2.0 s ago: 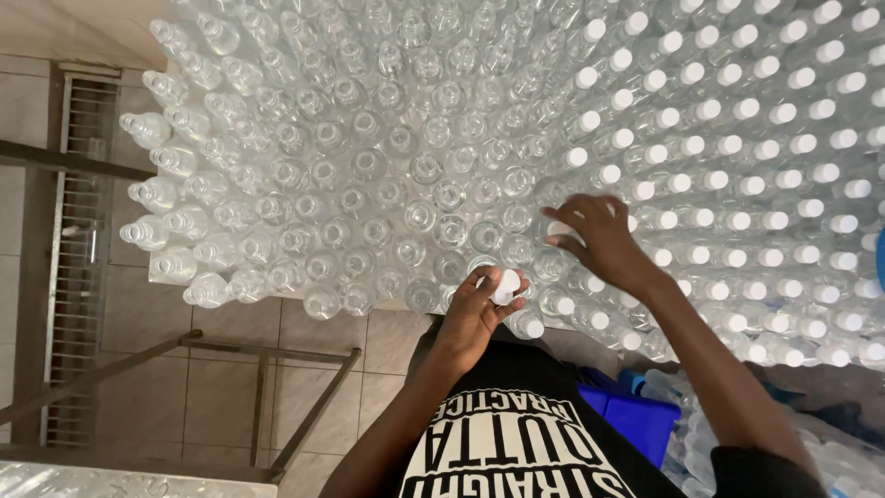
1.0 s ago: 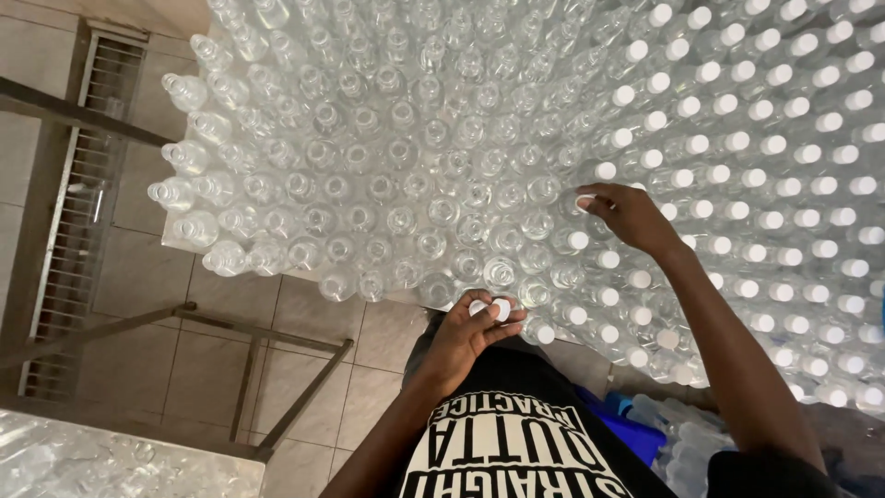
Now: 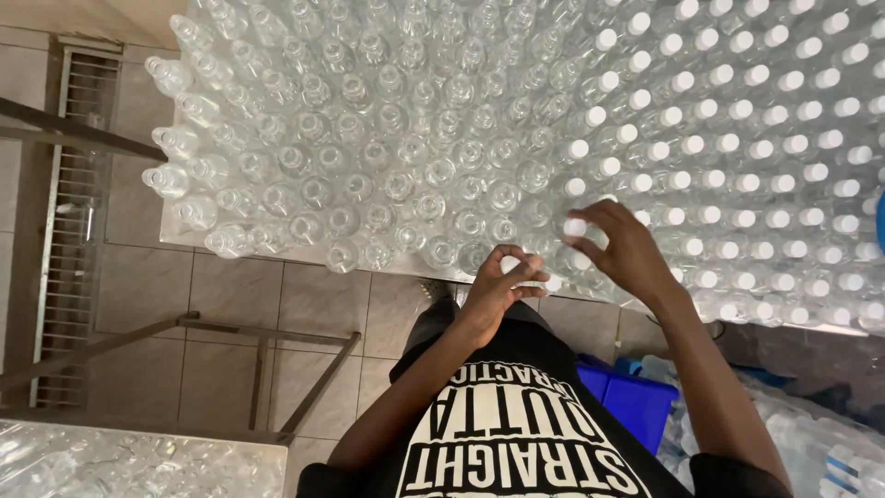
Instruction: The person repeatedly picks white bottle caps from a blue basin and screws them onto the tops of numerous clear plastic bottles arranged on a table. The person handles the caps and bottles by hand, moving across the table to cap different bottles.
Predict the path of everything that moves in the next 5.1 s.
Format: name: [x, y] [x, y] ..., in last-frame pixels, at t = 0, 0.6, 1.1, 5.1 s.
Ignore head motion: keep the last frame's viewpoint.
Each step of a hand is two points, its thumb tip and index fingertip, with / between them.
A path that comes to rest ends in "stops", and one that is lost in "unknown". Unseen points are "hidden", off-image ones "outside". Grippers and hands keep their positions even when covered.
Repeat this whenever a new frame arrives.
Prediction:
white bottle cap: [532, 263] [512, 264] [536, 255] hidden
left hand: [534, 264]/[520, 257] [513, 272]/[523, 246] [545, 263]/[541, 234] [883, 224]/outside
right hand: [568, 245]/[568, 216] [579, 223]/[574, 208] [576, 219]/[570, 213] unknown

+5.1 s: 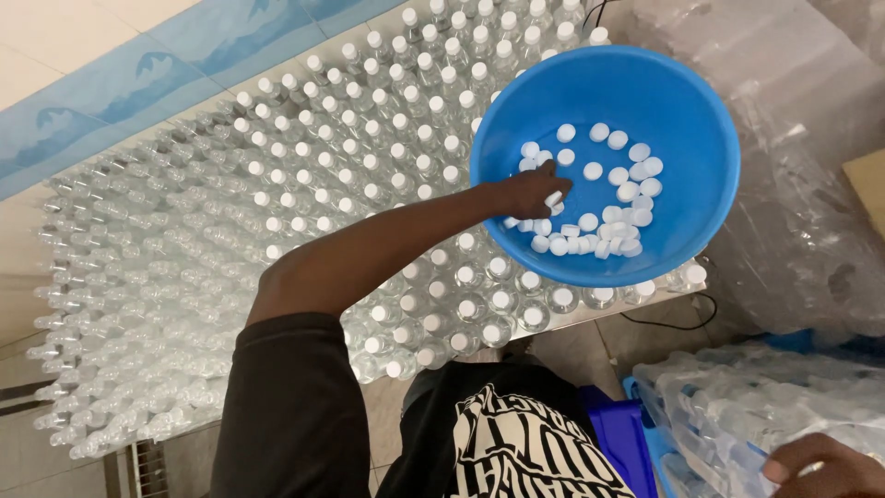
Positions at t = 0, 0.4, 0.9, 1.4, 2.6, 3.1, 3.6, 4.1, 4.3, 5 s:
handful of white bottle caps: [550, 198] [533, 161] [375, 322] [209, 434] [210, 444] [228, 450] [247, 443] [226, 448] [216, 436] [219, 422]
white bottle cap: hidden hidden hidden [228, 412] [283, 371] [242, 390] [270, 366] [270, 366] [270, 366] hidden
white bottle cap: hidden hidden hidden hidden hidden hidden [224, 362] [253, 341] [248, 342] [214, 353]
left hand: [550, 216]/[560, 202] [545, 160]/[542, 145] [380, 323]/[381, 301] [210, 438]/[211, 420] [213, 446]/[212, 432] [228, 448]/[230, 431] [249, 440]/[248, 429] [226, 443]/[226, 432] [218, 432]/[216, 422] [222, 418]/[219, 411]

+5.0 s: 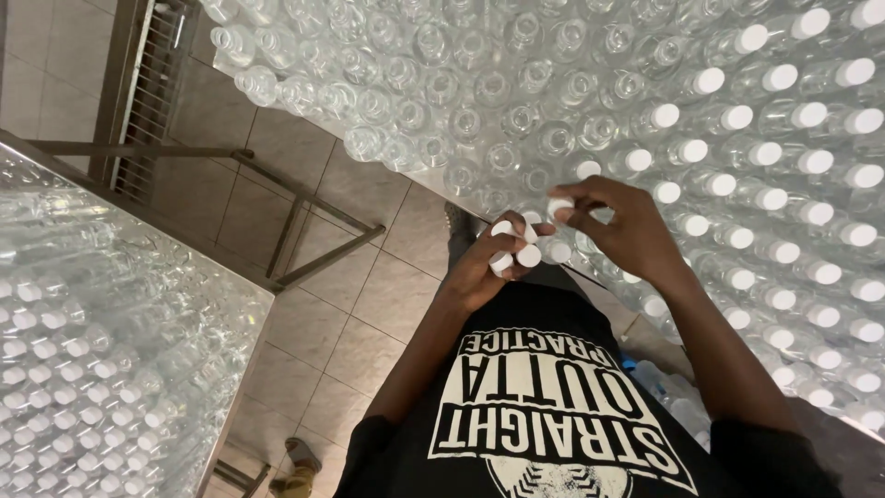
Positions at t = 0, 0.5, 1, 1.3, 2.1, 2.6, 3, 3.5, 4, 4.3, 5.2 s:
handful of white bottle caps: [514, 245] [413, 229] [437, 216] [433, 213] [420, 227] [450, 245] [461, 224] [504, 194] [510, 192] [482, 193] [513, 189]
white bottle cap: [560, 208] [542, 177] hidden hidden hidden hidden hidden hidden hidden hidden hidden
white bottle cap: hidden hidden [454, 224] [472, 218] [497, 197] [539, 177] stops
white bottle cap: hidden hidden hidden hidden hidden hidden hidden hidden [555, 171] [562, 140] [558, 136]
left hand: [523, 244]/[520, 231] [420, 223]/[417, 212] [450, 208]/[447, 195] [453, 205]/[452, 197] [417, 180]/[437, 220] [464, 195]/[477, 252] [481, 204]/[490, 208] [516, 187]/[531, 171] [541, 181]/[538, 172] [499, 152]/[508, 169] [540, 164]/[533, 170]
right hand: [555, 218]/[553, 190] [541, 182]/[541, 168] [497, 197]/[503, 179] [454, 228]/[467, 195] [490, 203]/[496, 190] [471, 233]/[468, 212] [591, 140]/[607, 114] [599, 127]/[603, 119] [545, 190]/[543, 159] [549, 157]/[560, 131] [534, 193]/[532, 150]

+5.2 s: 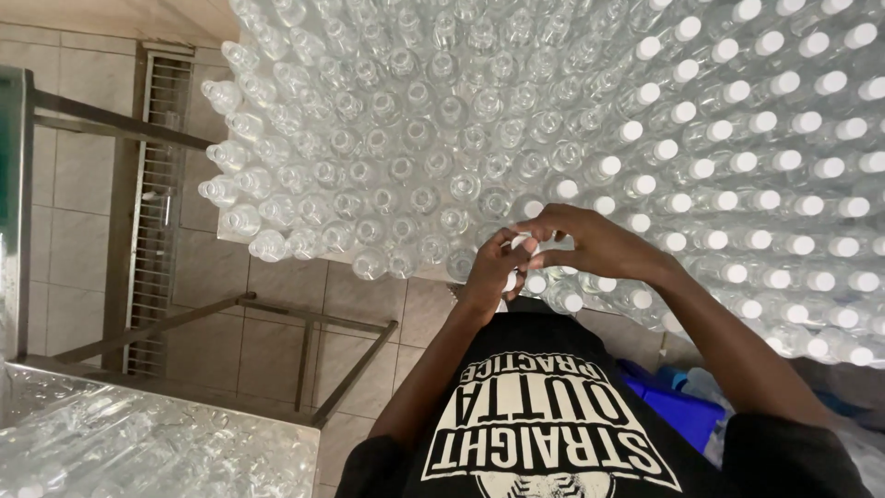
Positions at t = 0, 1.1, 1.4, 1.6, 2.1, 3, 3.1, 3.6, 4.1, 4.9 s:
handful of white bottle caps: [513, 266] [493, 265] [504, 259] [518, 251] [520, 266] [514, 248] [524, 241] hidden hidden hidden
white bottle cap: [523, 243] [576, 150] stops
white bottle cap: hidden hidden hidden [526, 244] [596, 121] [591, 117] stops
white bottle cap: hidden hidden hidden hidden hidden hidden [528, 238] [571, 188] [605, 79] [600, 79]
white bottle cap: hidden hidden hidden hidden hidden hidden hidden [552, 235] [522, 219] [597, 35]
left hand: [529, 239]/[524, 244] [493, 259]/[499, 242] [504, 248]/[508, 241] [518, 237]/[519, 236] [517, 250]/[530, 233] [512, 246]/[515, 248] [518, 232]/[527, 237] [551, 217]/[560, 211] [527, 228]/[524, 210] [589, 38]/[582, 32]
right hand: [534, 265]/[519, 232] [570, 154]/[571, 146] [573, 152]/[574, 142] [551, 238]/[552, 210] [587, 129]/[592, 112] [586, 120]/[583, 114] [584, 124]/[586, 109] [579, 190]/[570, 178] [606, 77]/[598, 75] [687, 178]/[686, 145]

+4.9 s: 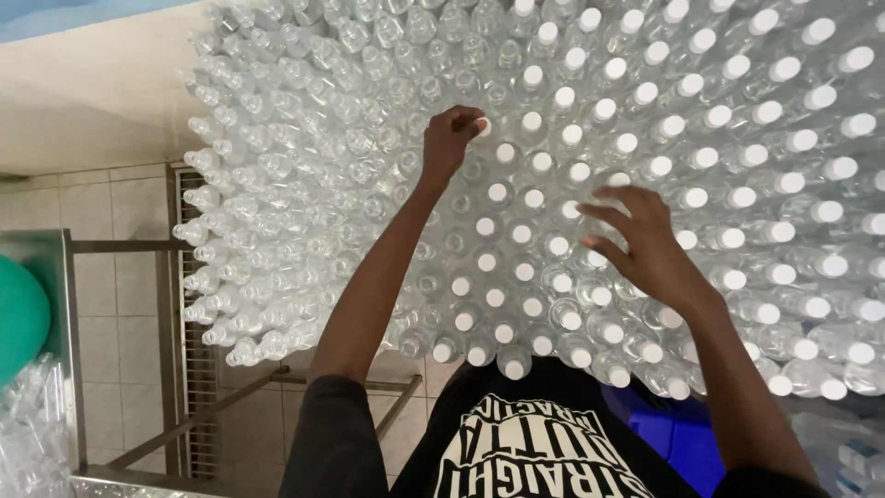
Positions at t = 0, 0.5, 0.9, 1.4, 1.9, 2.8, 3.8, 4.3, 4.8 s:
handful of white bottle caps: hidden hidden hidden outside outside outside [420, 341] [416, 342] [453, 308]
white bottle cap: hidden hidden hidden hidden hidden hidden [541, 214] [503, 88] [505, 88]
left hand: [487, 121]/[483, 115] [483, 119]/[484, 117] [475, 113]/[476, 110] outside outside outside [436, 322]/[429, 326] [425, 327]/[422, 334] [463, 294]/[457, 305]
right hand: [585, 244]/[579, 211] [640, 397]/[645, 368] [697, 440]/[711, 411] outside outside outside [526, 230]/[535, 205] [488, 94]/[496, 84] [495, 87]/[494, 86]

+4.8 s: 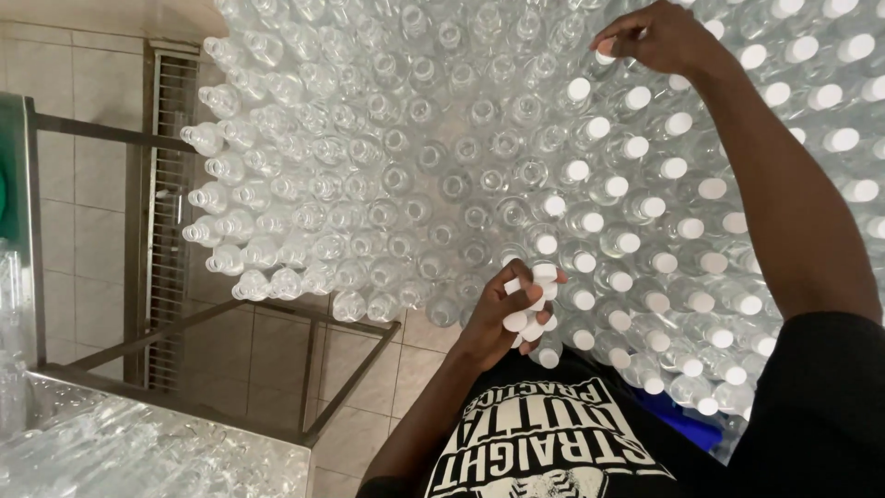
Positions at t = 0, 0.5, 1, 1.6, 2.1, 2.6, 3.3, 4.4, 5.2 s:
handful of white bottle caps: [530, 304] [518, 309] [516, 316] [509, 292] [515, 269] [522, 258] [507, 275] [546, 238] [522, 244]
white bottle cap: [545, 274] [538, 270] [643, 2] outside stops
white bottle cap: hidden hidden hidden hidden [532, 250] [545, 226] outside stops
white bottle cap: hidden hidden hidden hidden hidden hidden [499, 252] [539, 193] outside
left hand: [538, 289]/[524, 297] [533, 281]/[522, 284] [521, 293]/[519, 296] [510, 287]/[513, 273] [515, 256]/[527, 234] [522, 245]/[523, 225] [488, 241]/[520, 237] [519, 186]/[571, 214] [529, 248]/[531, 231]
right hand: [599, 46]/[594, 44] [544, 283]/[534, 259] [634, 0]/outside outside [587, 70]/[587, 72] [555, 223]/[538, 191] outside [540, 204]/[525, 191] outside

